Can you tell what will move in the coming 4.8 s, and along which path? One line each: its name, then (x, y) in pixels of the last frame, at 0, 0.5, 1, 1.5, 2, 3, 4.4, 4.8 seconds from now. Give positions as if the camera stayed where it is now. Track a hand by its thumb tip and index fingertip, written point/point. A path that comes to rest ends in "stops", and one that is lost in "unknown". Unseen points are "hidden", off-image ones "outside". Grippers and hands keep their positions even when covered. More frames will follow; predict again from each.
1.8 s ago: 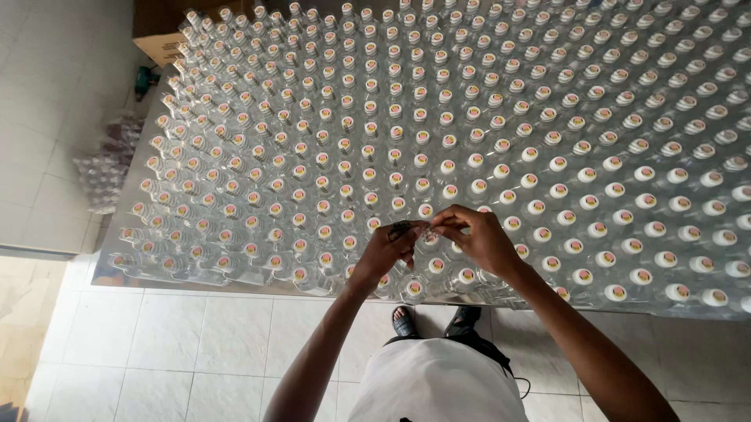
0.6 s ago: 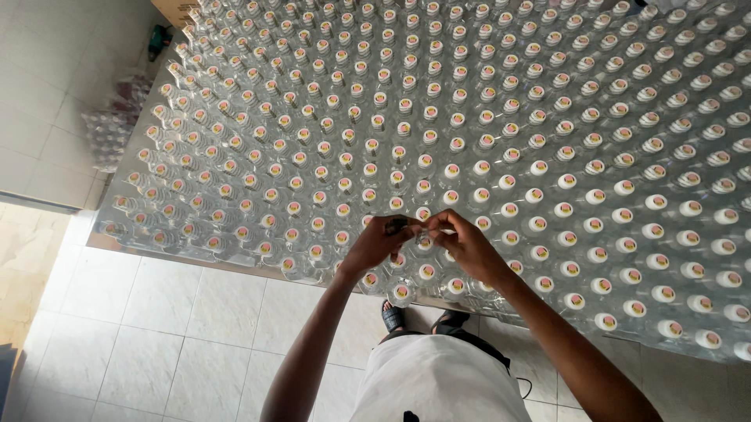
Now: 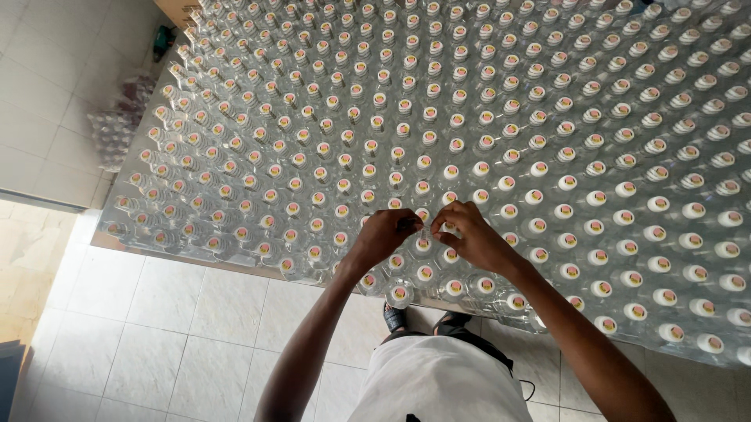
bundle of patterned plastic cap seals: (405, 223) (409, 235) (413, 240) (379, 237) (390, 246) (405, 239) (414, 207) (390, 197)
clear plastic cap seal: hidden hidden hidden hidden hidden (435, 241) (420, 212) (421, 214)
left hand: (419, 226)/(420, 224) (414, 240)/(414, 241) (412, 247)/(413, 248) (400, 242)/(404, 231) (385, 225)/(404, 213) (434, 243)/(434, 242) (415, 221)/(418, 211) (414, 208)/(411, 195)
right hand: (435, 238)/(437, 235) (430, 250)/(433, 248) (431, 249)/(429, 244) (424, 255)/(420, 237) (395, 246)/(398, 233) (436, 247)/(437, 241) (427, 218)/(428, 215) (429, 222)/(425, 205)

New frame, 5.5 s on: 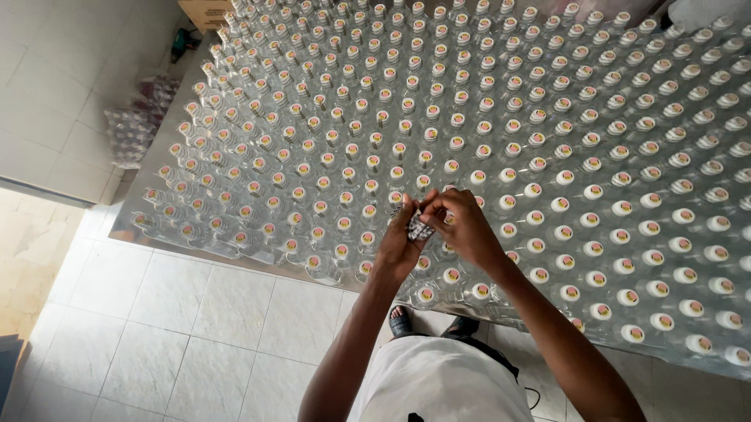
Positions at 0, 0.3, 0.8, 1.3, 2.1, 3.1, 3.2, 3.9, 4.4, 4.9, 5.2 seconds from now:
bundle of patterned plastic cap seals: (418, 226) (417, 225) (423, 227) (457, 212) (467, 162) (452, 162) (437, 162) (444, 202) (455, 205) (492, 222) (502, 215)
clear plastic cap seal: hidden (422, 209) (436, 211) (487, 219) (487, 163) (478, 174) (480, 174) hidden hidden hidden hidden
clear plastic cap seal: hidden hidden hidden hidden hidden hidden hidden (451, 185) (470, 187) (522, 224) (535, 222)
left hand: (408, 196)/(423, 205) (404, 199)/(423, 207) (418, 203)/(431, 207) (484, 213)/(484, 217) (479, 162)/(476, 163) (471, 164)/(470, 157) (455, 155)/(460, 156) (431, 176)/(453, 170) (450, 181)/(467, 183) (521, 228)/(520, 232) (532, 220)/(532, 220)
right hand: (422, 219)/(425, 216) (425, 214)/(424, 210) (441, 217)/(442, 209) (496, 218)/(496, 210) (498, 168)/(501, 166) (487, 183)/(476, 167) (491, 185)/(476, 167) (452, 194)/(456, 187) (474, 198)/(476, 190) (524, 236)/(522, 222) (536, 232)/(538, 211)

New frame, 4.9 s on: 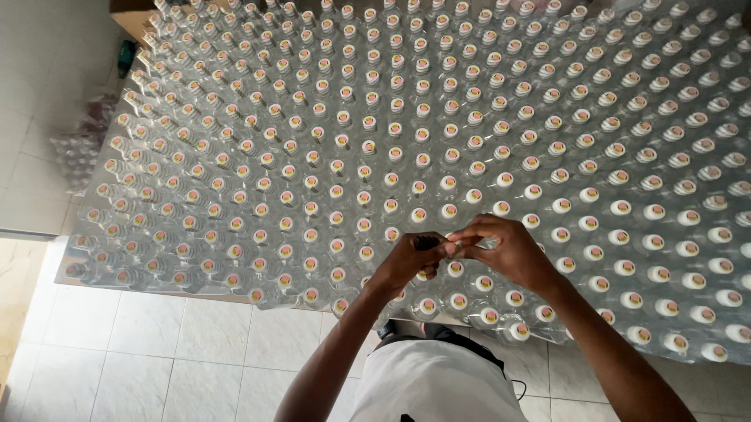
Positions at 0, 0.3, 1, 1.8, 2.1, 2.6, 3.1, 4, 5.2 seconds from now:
bundle of patterned plastic cap seals: (425, 243) (435, 234) (436, 182) (432, 164) (432, 171) (437, 181) (396, 196) (405, 271) (398, 214)
clear plastic cap seal: (452, 244) (466, 239) (462, 183) (449, 170) (448, 178) (447, 182) (421, 184) hidden hidden
clear plastic cap seal: hidden hidden hidden hidden hidden hidden hidden (426, 267) (426, 210)
left hand: (452, 247)/(453, 250) (463, 238)/(465, 236) (459, 188)/(465, 179) (443, 165)/(444, 163) (440, 174)/(441, 173) (442, 186)/(442, 182) (395, 172)/(409, 168) (423, 260)/(431, 262) (417, 213)/(418, 206)
right hand: (454, 256)/(452, 241) (467, 249)/(468, 228) (471, 189)/(473, 181) (461, 179)/(461, 170) (455, 184)/(456, 176) (455, 191)/(445, 176) (439, 186)/(437, 173) (430, 280)/(431, 269) (437, 216)/(442, 213)

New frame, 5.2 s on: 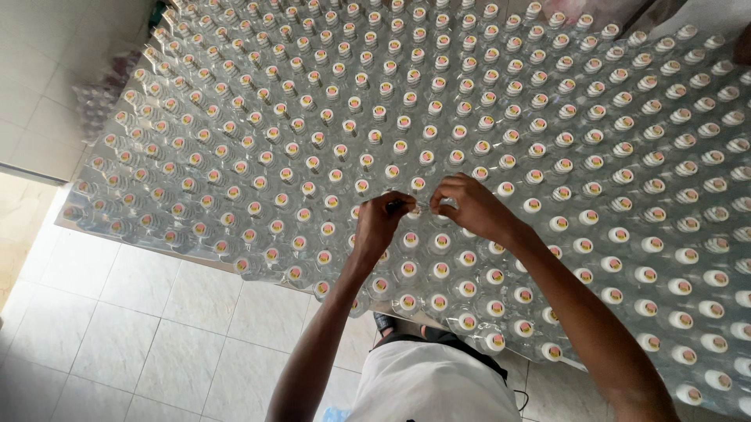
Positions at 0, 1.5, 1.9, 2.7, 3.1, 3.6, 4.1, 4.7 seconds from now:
bundle of patterned plastic cap seals: (394, 206) (365, 226) (373, 241) (396, 247) (415, 262) (433, 261) (450, 216) (457, 191)
clear plastic cap seal: hidden hidden hidden (409, 226) (443, 264) (467, 270) (486, 225) (476, 197)
left hand: (413, 208)/(415, 201) (382, 228)/(381, 217) (362, 214)/(381, 215) (382, 221)/(404, 221) (441, 266)/(444, 265) (465, 271)/(460, 268) (484, 223)/(477, 215) (471, 196)/(470, 193)
right hand: (432, 213)/(437, 211) (417, 222)/(409, 207) (396, 230)/(396, 220) (415, 234)/(415, 227) (447, 267)/(443, 257) (471, 273)/(473, 269) (498, 232)/(500, 226) (485, 197)/(489, 195)

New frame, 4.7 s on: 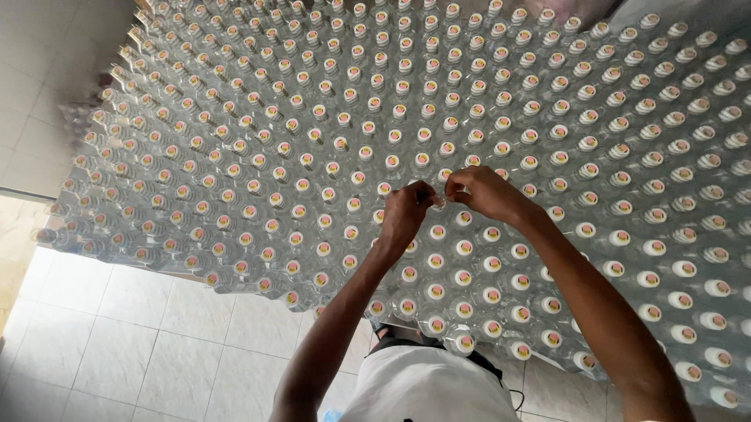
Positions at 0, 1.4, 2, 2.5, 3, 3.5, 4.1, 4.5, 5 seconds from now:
bundle of patterned plastic cap seals: (421, 196) (377, 242) (378, 249) (375, 219) (387, 205) (396, 208) (395, 207) (402, 211) (394, 209)
clear plastic cap seal: hidden hidden (392, 236) (402, 224) (412, 208) stops
left hand: (435, 200)/(434, 197) (362, 214)/(383, 211) (379, 225)/(392, 232) (402, 224)/(403, 220) (411, 209)/(408, 198) (406, 208)/(407, 201) (402, 209)/(401, 204) (406, 216)/(404, 212) (404, 218)/(407, 211)
right hand: (448, 201)/(451, 198) (384, 232)/(386, 227) (394, 240)/(394, 215) (406, 228)/(404, 221) (423, 210)/(425, 209) (426, 204)/(429, 205) (421, 206)/(425, 205) (421, 212)/(422, 212) (419, 222)/(410, 201)

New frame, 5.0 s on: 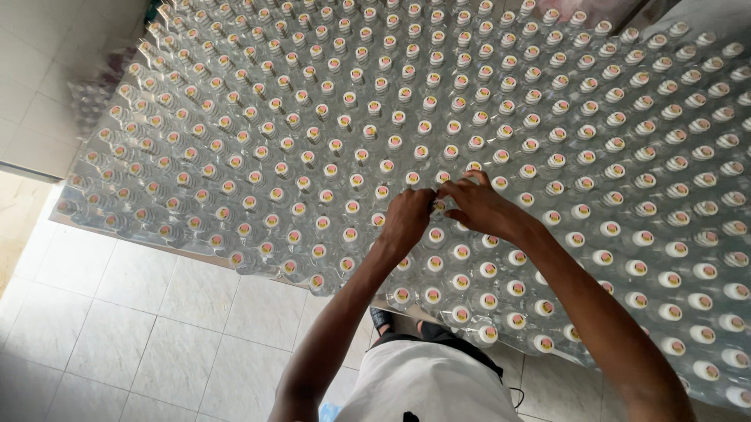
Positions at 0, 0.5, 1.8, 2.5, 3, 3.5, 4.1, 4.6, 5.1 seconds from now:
bundle of patterned plastic cap seals: (423, 199) (416, 196) (397, 235) (411, 229) (408, 226) (424, 220) (426, 226) (388, 223) (389, 248)
clear plastic cap seal: hidden hidden (410, 215) (438, 230) (441, 236) (442, 225) (434, 232) (438, 235) hidden
left hand: (430, 209)/(433, 202) (429, 204)/(429, 188) (390, 206)/(413, 214) (440, 236)/(438, 234) (434, 231)/(434, 228) (436, 225)/(441, 217) (428, 235)/(432, 226) (405, 230)/(404, 215) (378, 217)/(396, 220)
right hand: (447, 213)/(439, 192) (443, 216)/(435, 199) (415, 223)/(413, 216) (442, 232)/(440, 229) (448, 248)/(449, 242) (450, 228)/(452, 226) (437, 245)/(440, 229) (436, 246)/(433, 227) (396, 248)/(403, 237)

